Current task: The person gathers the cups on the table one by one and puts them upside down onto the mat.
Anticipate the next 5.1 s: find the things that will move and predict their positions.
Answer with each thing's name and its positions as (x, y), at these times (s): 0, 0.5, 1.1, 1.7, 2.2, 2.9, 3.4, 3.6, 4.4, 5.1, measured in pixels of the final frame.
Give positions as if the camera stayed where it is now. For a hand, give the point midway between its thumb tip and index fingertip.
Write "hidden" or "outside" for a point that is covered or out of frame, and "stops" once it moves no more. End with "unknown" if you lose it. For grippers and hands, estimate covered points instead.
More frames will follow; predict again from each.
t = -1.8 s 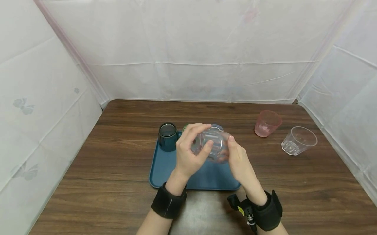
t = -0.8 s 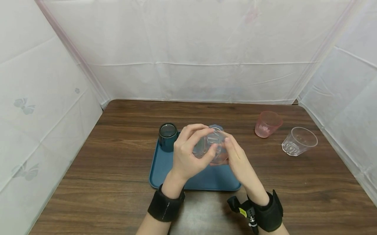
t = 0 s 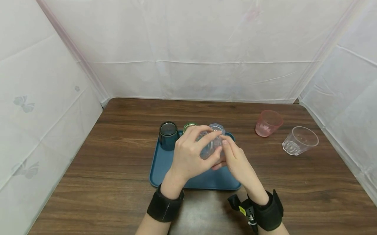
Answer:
clear faceted plastic cup: (211, 148) (212, 149) (211, 150) (209, 152) (207, 155) (199, 160) (195, 164) (193, 164) (190, 166) (182, 164)
left hand: (215, 140) (217, 142) (218, 146) (216, 148) (214, 151) (209, 155) (206, 158) (205, 158) (201, 158) (190, 155)
right hand: (213, 139) (213, 142) (212, 148) (212, 147) (216, 143) (256, 131) (271, 131) (280, 132) (294, 140) (292, 142)

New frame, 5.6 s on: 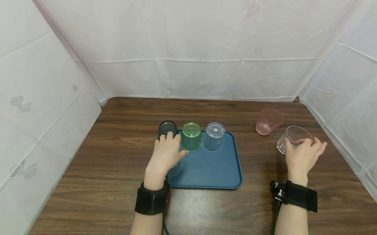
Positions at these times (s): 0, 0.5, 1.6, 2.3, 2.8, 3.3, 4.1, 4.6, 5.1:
clear faceted plastic cup: (294, 140) (293, 142) (291, 144) (289, 145) (287, 140) (287, 138) stops
left hand: (179, 146) (174, 146) (174, 151) (174, 151) (174, 154) (173, 153) (173, 154) (173, 155) (174, 152)
right hand: (289, 143) (287, 144) (290, 136) (290, 133) (296, 131) (299, 131) (302, 132) stops

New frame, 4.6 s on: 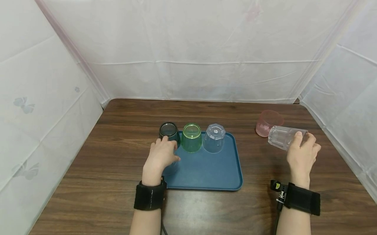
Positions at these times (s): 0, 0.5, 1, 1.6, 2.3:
clear faceted plastic cup: (287, 138) (286, 137) (283, 136) (278, 134) (266, 132)
left hand: (174, 156) (174, 153) (179, 138) (193, 135) unknown
right hand: (303, 133) (303, 133) (300, 133) (294, 133) (278, 130)

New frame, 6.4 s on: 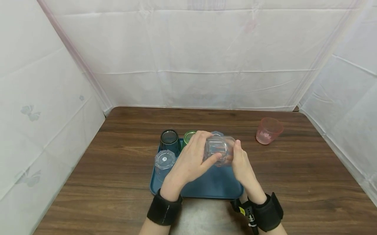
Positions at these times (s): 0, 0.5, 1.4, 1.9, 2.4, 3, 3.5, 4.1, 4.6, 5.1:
clear faceted plastic cup: (220, 150) (218, 150) (217, 149) (216, 150) (216, 150) (215, 150) (215, 151) (214, 152) stops
right hand: (223, 140) (223, 140) (222, 137) (221, 138) (219, 139) (220, 141) (219, 141) (218, 143) (216, 145) (214, 147)

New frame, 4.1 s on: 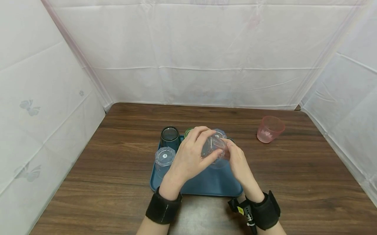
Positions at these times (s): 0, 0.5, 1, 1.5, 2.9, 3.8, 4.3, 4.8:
clear faceted plastic cup: (215, 150) (214, 151) (213, 152) (212, 153) (208, 155) (204, 158) (199, 161) (197, 161)
left hand: (214, 142) (214, 142) (214, 142) (215, 144) (214, 145) (211, 150) (207, 153) (205, 156)
right hand: (219, 142) (217, 143) (215, 145) (213, 146) (209, 151) (212, 149) (219, 146) (229, 141)

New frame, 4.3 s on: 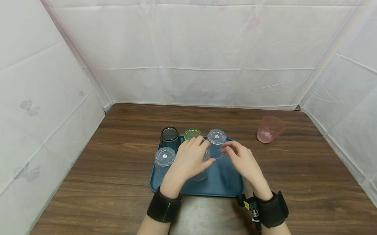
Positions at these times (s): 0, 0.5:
right hand: (219, 146) (229, 141)

